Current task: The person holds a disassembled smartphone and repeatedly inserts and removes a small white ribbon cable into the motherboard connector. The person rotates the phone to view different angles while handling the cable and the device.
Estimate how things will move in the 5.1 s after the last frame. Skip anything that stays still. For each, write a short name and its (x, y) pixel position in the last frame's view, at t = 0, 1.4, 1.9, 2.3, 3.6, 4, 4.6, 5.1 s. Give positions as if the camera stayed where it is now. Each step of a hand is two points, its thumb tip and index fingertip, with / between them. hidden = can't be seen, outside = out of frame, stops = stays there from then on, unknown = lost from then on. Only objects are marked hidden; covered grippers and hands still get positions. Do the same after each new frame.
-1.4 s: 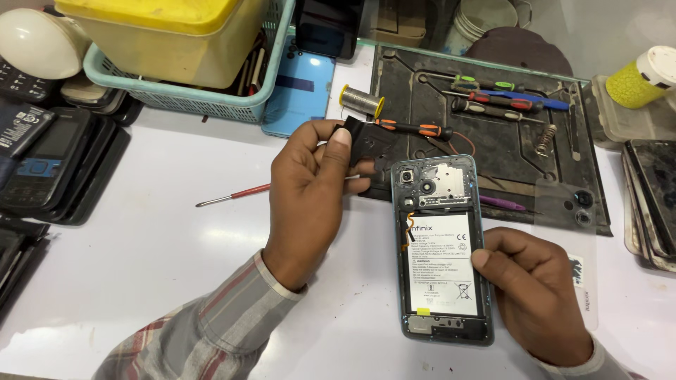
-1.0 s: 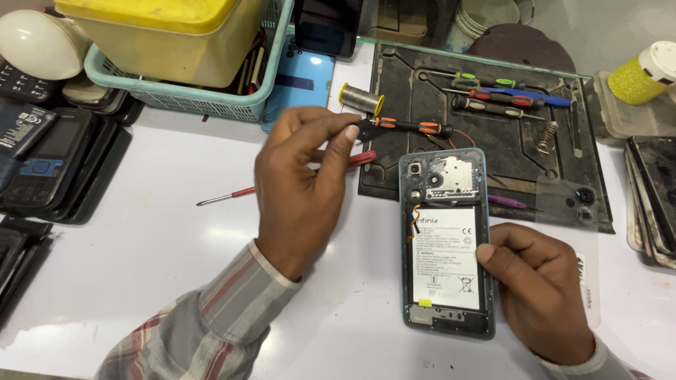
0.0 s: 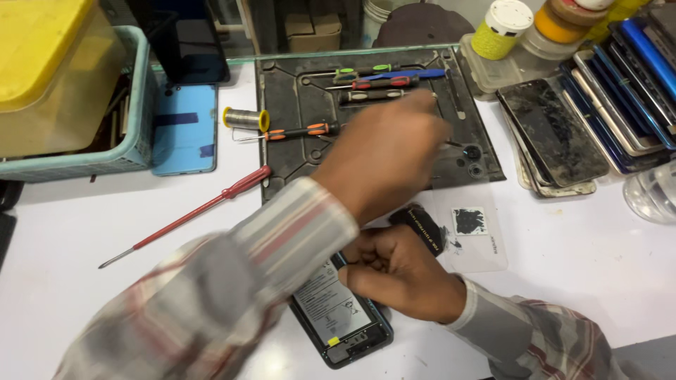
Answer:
blue smartphone with exposed battery: (330, 296) (385, 206) (388, 210) (382, 214) (381, 218) (383, 222) (377, 222) (377, 220)
thin black cover piece: (451, 144) (477, 158) stops
left hand: (426, 149)/(431, 144) (325, 214)/(348, 186) (341, 220)/(355, 197) (355, 217)/(351, 209) (344, 223)/(347, 204) (343, 221)/(344, 206) (352, 230)/(349, 197) (351, 230)/(351, 194)
right hand: (343, 277)/(352, 279) (430, 212)/(407, 211) (435, 219)/(412, 216) (425, 227)/(406, 224) (427, 227)/(409, 225) (428, 228)/(408, 227) (418, 232)/(406, 232) (419, 230)/(404, 230)

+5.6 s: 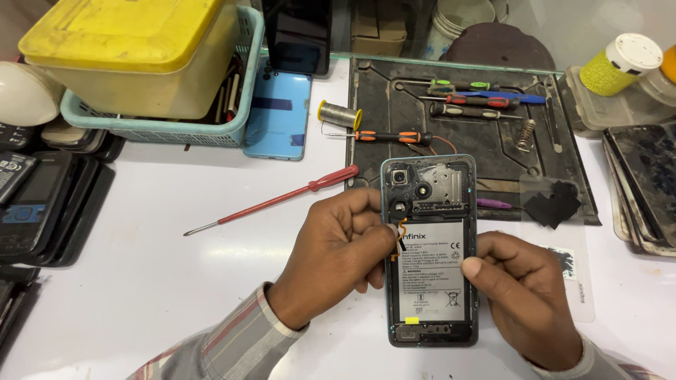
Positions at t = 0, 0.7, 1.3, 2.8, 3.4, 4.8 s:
blue smartphone with exposed battery: (430, 250) (426, 256) (416, 265) (421, 242) (446, 230) (414, 227)
left hand: (395, 230)/(403, 221) (403, 221)/(406, 220) (411, 235)/(398, 197) (396, 237)/(395, 203) (406, 228)/(386, 176) (416, 258)/(395, 198)
right hand: (474, 266)/(452, 262) (471, 274)/(458, 267) (457, 282)/(449, 276) (488, 260)/(416, 248) (487, 286)/(435, 226) (443, 297)/(438, 230)

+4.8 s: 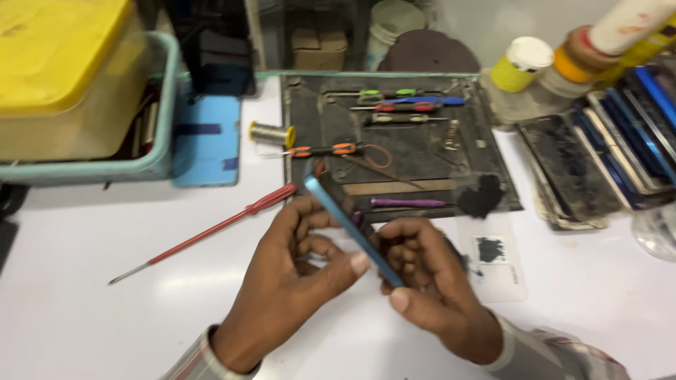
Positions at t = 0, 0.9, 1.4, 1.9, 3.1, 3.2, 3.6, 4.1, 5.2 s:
blue smartphone with exposed battery: (359, 234) (340, 202) (410, 198) (494, 193) outside outside outside outside (401, 203)
left hand: (362, 264)/(338, 208) (363, 239)/(343, 205) unknown
right hand: (394, 297)/(384, 233) (381, 273)/(374, 233) unknown

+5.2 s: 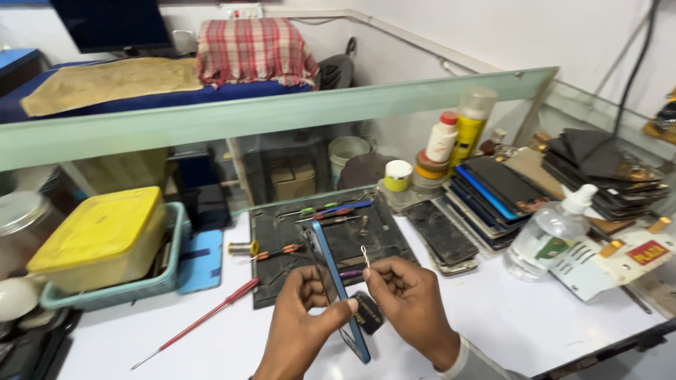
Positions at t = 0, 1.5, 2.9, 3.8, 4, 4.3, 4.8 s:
blue smartphone with exposed battery: (338, 290) (321, 322) (315, 323) stops
metal SIM ejector pin: (365, 258) (367, 282) (359, 295) stops
left hand: (353, 305)/(331, 277) (340, 334)/(316, 305) (342, 335)/(305, 304) stops
right hand: (368, 274)/(366, 277) (355, 282)/(357, 271) (347, 294)/(349, 284) stops

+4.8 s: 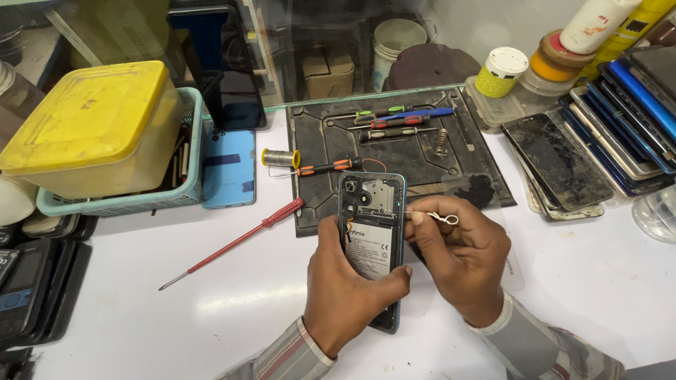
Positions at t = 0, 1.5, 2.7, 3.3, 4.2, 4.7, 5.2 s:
blue smartphone with exposed battery: (372, 252) (372, 260) (377, 269) (375, 264) (373, 267) (378, 269) (367, 244)
metal SIM ejector pin: (438, 217) (443, 210) (438, 218) (464, 210) (443, 222) (442, 219) (457, 190)
left hand: (407, 271)/(362, 226) (381, 240)/(372, 224) (395, 253)/(379, 230) (386, 244)/(379, 220) (388, 250)/(375, 226) (395, 252)/(378, 227) (363, 231)/(361, 210)
right hand: (419, 218)/(415, 207) (424, 212)/(416, 205) (418, 221)/(411, 217) (437, 210)/(428, 210) (419, 221)/(414, 217) (419, 218)/(414, 216) (426, 192)/(422, 192)

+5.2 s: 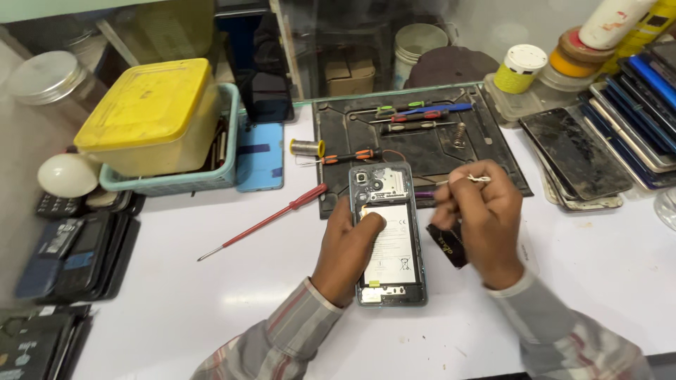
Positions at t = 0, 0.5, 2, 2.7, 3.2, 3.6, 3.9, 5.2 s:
blue smartphone with exposed battery: (387, 234) (374, 254) (384, 254) (396, 235) (398, 239) stops
metal SIM ejector pin: (474, 179) (442, 228) stops
left hand: (383, 221)/(381, 202) (374, 242)/(361, 236) (361, 231)/(365, 238) (364, 229)/(370, 223) (373, 248)/(376, 223) stops
right hand: (445, 185)/(441, 186) (439, 211)/(441, 203) (455, 228)/(447, 236) (443, 246)/(425, 244) (440, 253)/(427, 250) (437, 256)/(426, 251) (437, 258)/(426, 254) (435, 263)/(428, 265)

